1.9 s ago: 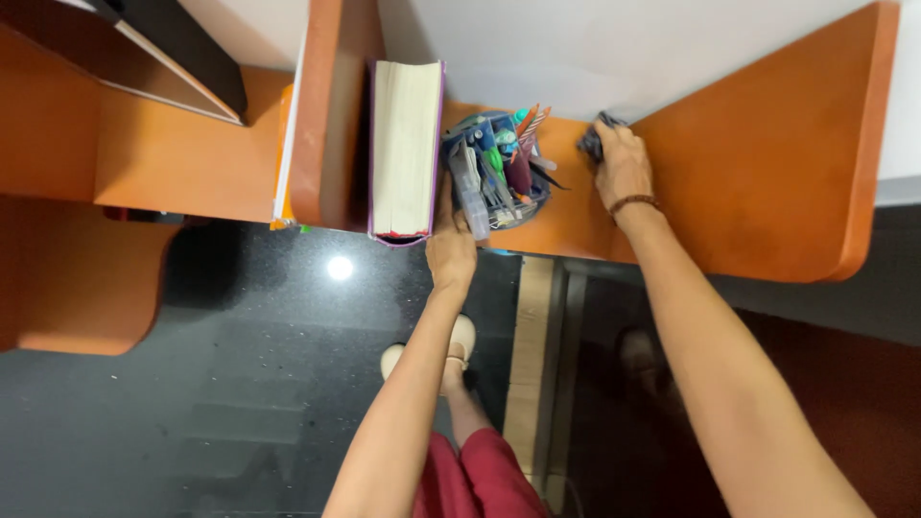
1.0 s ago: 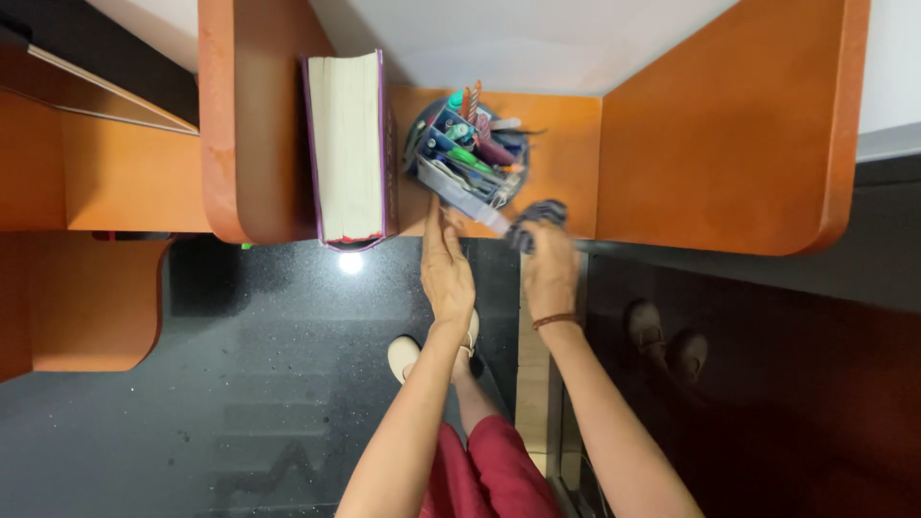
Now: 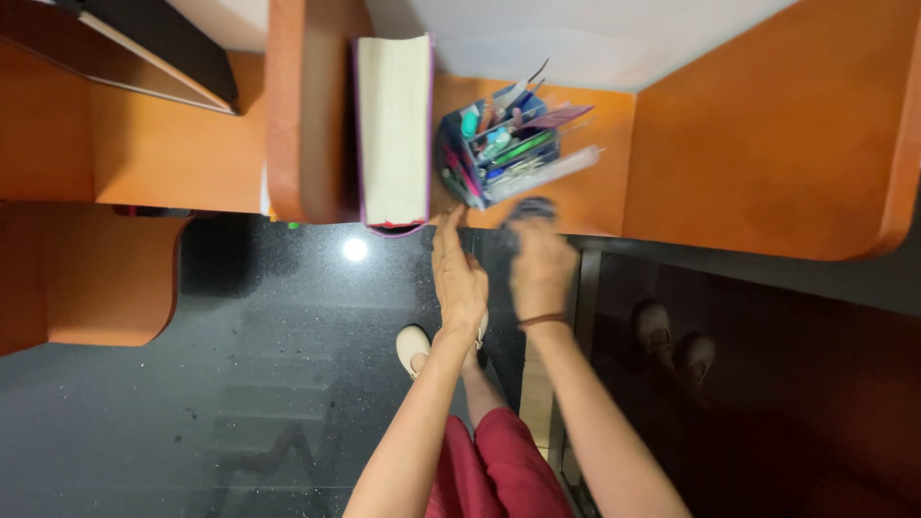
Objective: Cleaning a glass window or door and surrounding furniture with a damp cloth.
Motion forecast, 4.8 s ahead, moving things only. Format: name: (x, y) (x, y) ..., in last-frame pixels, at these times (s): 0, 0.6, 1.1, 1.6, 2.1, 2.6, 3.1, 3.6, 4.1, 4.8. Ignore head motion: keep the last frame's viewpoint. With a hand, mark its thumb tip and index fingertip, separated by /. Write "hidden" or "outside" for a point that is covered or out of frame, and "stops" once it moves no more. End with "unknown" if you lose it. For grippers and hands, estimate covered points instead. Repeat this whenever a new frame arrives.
dark striped cloth: (528, 217) (494, 235) (547, 227) (471, 237) (324, 362) (85, 239) (112, 245) (229, 235) (396, 181) (398, 75)
thick purple dictionary: (394, 134) (394, 134) (464, 123) (358, 254) (81, 488) outside outside outside outside outside
blue pen holder with stationery: (499, 148) (450, 97) stops
left hand: (461, 260)/(456, 205) (478, 230)/(404, 210) (505, 179)/(440, 180) (414, 279)/(352, 275) (252, 436)/(175, 443) outside outside (61, 156)/outside (191, 239)/(95, 257) (343, 256)/(317, 222)
right hand: (524, 249)/(516, 224) (490, 251)/(496, 232) (536, 245)/(541, 217) (471, 258)/(466, 200) (336, 373)/(300, 323) (118, 254)/(42, 193) (140, 264)/(81, 208) (244, 259)/(215, 206) (391, 195)/(401, 164) (352, 154)/(361, 117)

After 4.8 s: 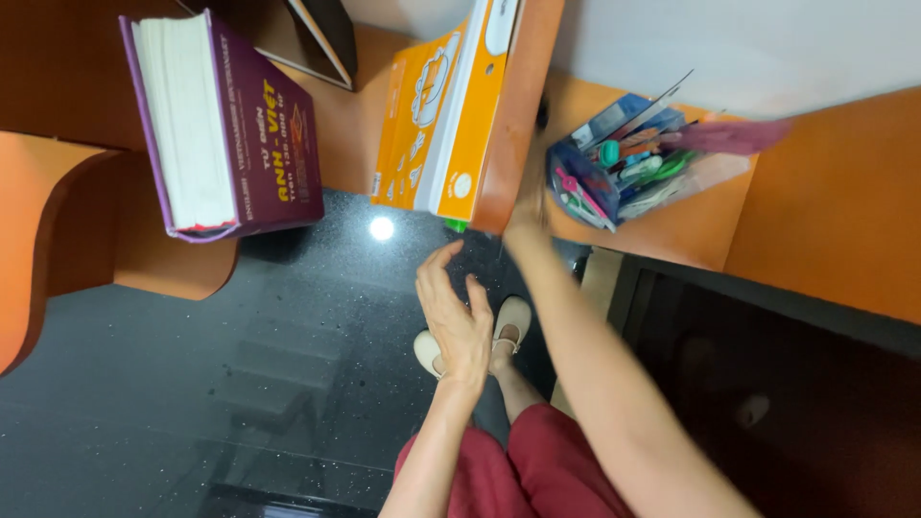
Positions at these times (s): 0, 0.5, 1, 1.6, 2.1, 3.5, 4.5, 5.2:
dark striped cloth: (543, 115) (574, 89) (517, 174) (548, 220) (634, 236) (507, 146) (500, 117) (496, 3)
blue pen holder with stationery: (616, 164) (616, 164) (606, 157) (581, 154) (593, 163) stops
left hand: (470, 280)/(454, 245) (474, 272)/(456, 232) (471, 276)/(446, 227) (483, 278)/(463, 225) (481, 283)/(465, 229) (443, 301)/(440, 229) (434, 323)/(432, 247) (418, 312)/(410, 253)
right hand: (482, 182)/(497, 149) (485, 167)/(496, 139) (505, 220)/(509, 177) (523, 258)/(532, 215) (616, 266)/(627, 229) (498, 191)/(520, 134) (504, 130)/(518, 79) (482, 30)/(471, 3)

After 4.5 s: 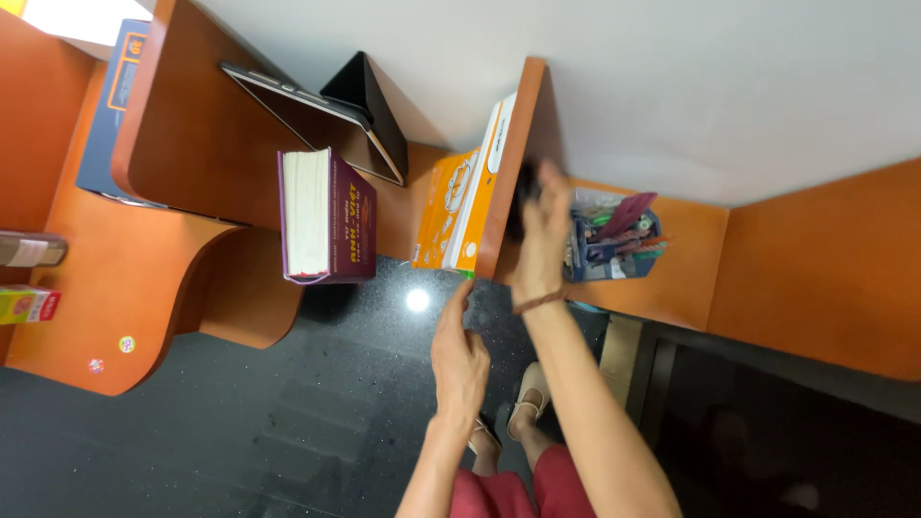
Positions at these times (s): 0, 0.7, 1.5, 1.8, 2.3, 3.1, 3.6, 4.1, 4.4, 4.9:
dark striped cloth: (524, 194) (523, 133) (500, 258) (482, 277) (481, 284) hidden hidden hidden hidden hidden
orange and green paper packs: (460, 199) (460, 199) (460, 199) (460, 199) (441, 206) (417, 247) (521, 399) (774, 388) (845, 293) (780, 273)
left hand: (463, 338)/(467, 281) (454, 326)/(453, 283) (408, 328)/(403, 281) (407, 324)/(399, 274) (445, 271)/(418, 224) (415, 343)/(394, 337) outside/(520, 515) outside/(811, 516) outside/(911, 402) (866, 385)/(850, 345)
right hand: (526, 204)/(539, 169) (513, 147)/(508, 132) (468, 277)/(484, 285) (465, 271)/(486, 284) (470, 278)/(484, 284) (418, 355)/(440, 318) (521, 514)/(554, 477) (707, 486)/(735, 476) (786, 392)/(778, 369) (794, 363)/(766, 344)

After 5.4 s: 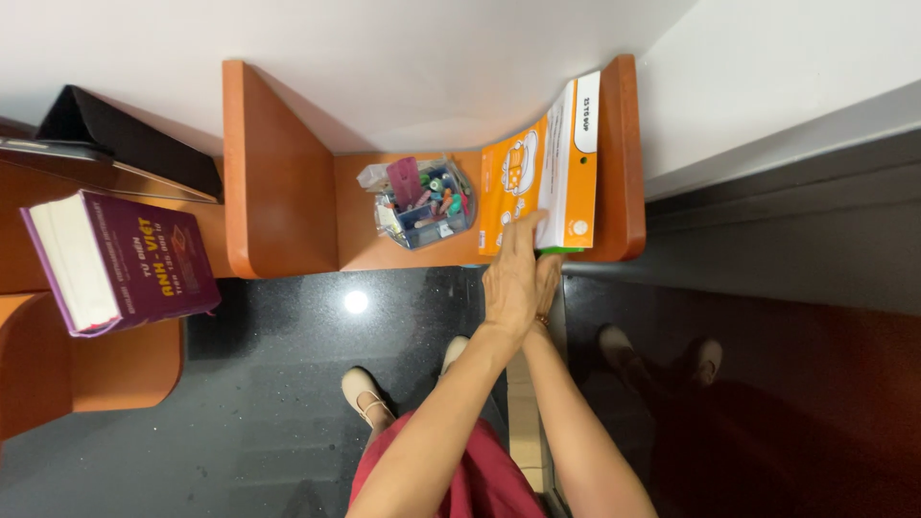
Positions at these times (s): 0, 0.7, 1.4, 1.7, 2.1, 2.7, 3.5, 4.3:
dark striped cloth: hidden (464, 301) (284, 179) (314, 175) (314, 84) (270, 256) hidden hidden
thick purple dictionary: (118, 263) (118, 263) (118, 263) (118, 263) (118, 263) outside (298, 292) (286, 166)
orange and green paper packs: (544, 176) (545, 148) stops
left hand: (561, 258)/(540, 215) (500, 293)/(485, 235) (192, 275)/(184, 254) (195, 245)/(192, 224) (213, 247)/(186, 239) (117, 168)/(53, 157) (260, 335)/(209, 312) (296, 228)/(235, 205)
right hand: (537, 252)/(534, 248) (452, 314)/(463, 297) (285, 204)/(278, 166) (314, 199)/(308, 167) (312, 113)/(311, 86) (283, 254)/(271, 236) (389, 315)/(374, 320) (375, 212)/(361, 208)

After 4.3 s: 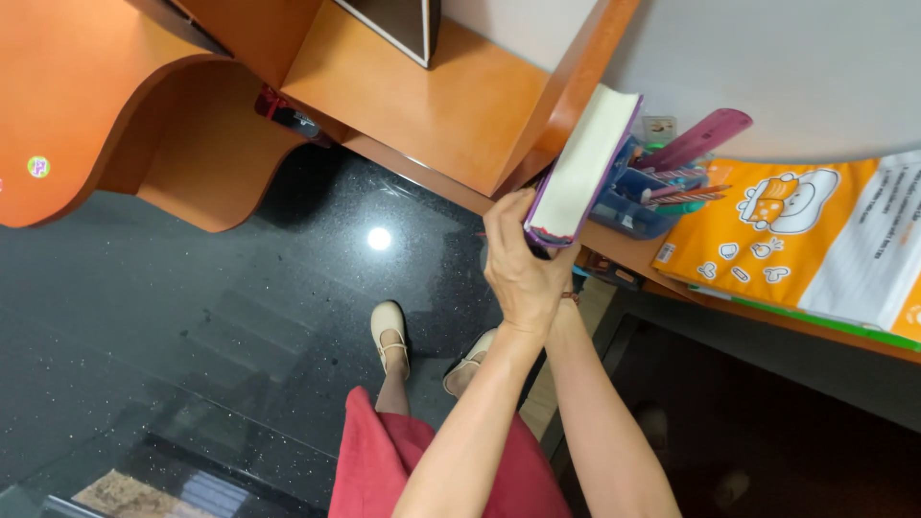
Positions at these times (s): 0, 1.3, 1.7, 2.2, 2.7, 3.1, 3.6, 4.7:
dark striped cloth: hidden (441, 167) (557, 55) outside outside (572, 64) (581, 26) (379, 39)
thick purple dictionary: (583, 168) (552, 147) stops
left hand: (570, 236)/(530, 194) (432, 164)/(438, 142) (560, 76)/(571, 29) (630, 13)/outside outside (568, 77)/(571, 52) (556, 53)/(575, 28) (367, 61)/(376, 40)
right hand: (553, 226)/(535, 216) (496, 230)/(509, 194) (595, 39)/outside (630, 29)/outside (633, 36)/(694, 8) (644, 53)/(706, 21) stops

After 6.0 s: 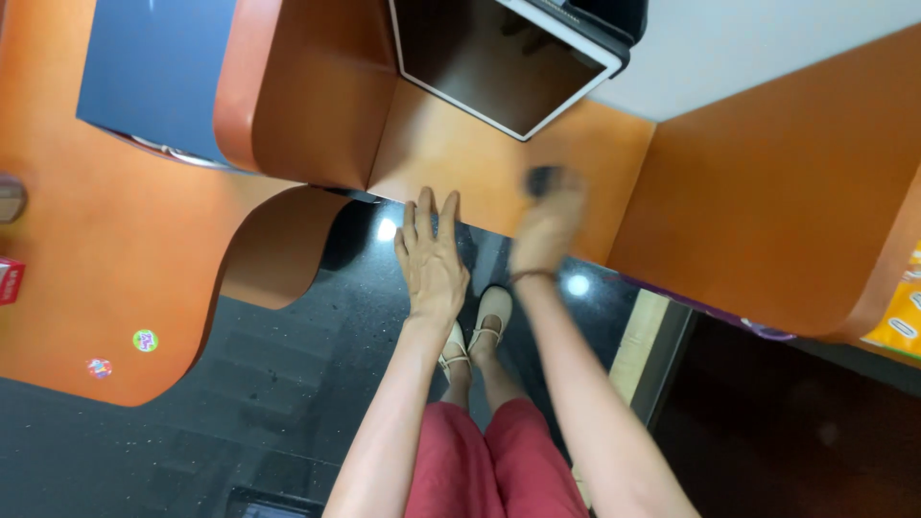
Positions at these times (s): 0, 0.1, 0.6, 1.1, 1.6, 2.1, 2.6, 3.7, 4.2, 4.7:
dark striped cloth: (543, 181) (470, 204) (573, 137) (583, 140) (506, 190) (425, 145) hidden (426, 156) (479, 164) (479, 161)
tablet in black folding case: (504, 60) (504, 60) (504, 60) (504, 60) (504, 60) (504, 60) (504, 60) (504, 60) (354, 26) (328, 127)
left hand: (449, 258)/(453, 194) (447, 266)/(453, 201) (437, 269)/(447, 210) (425, 265)/(438, 209) (406, 270)/(424, 206) (388, 263)/(396, 209) (387, 259)/(405, 215) (397, 182)/(414, 164) (416, 44)/outside (349, 150)/(378, 127)
right hand: (541, 206)/(560, 173) (492, 217)/(496, 183) (564, 177)/(576, 150) (571, 173)/(593, 143) (498, 212)/(498, 187) (415, 186)/(420, 142) (415, 202)/(436, 166) (415, 187)/(424, 156) (471, 194)/(481, 165) (479, 187)/(481, 161)

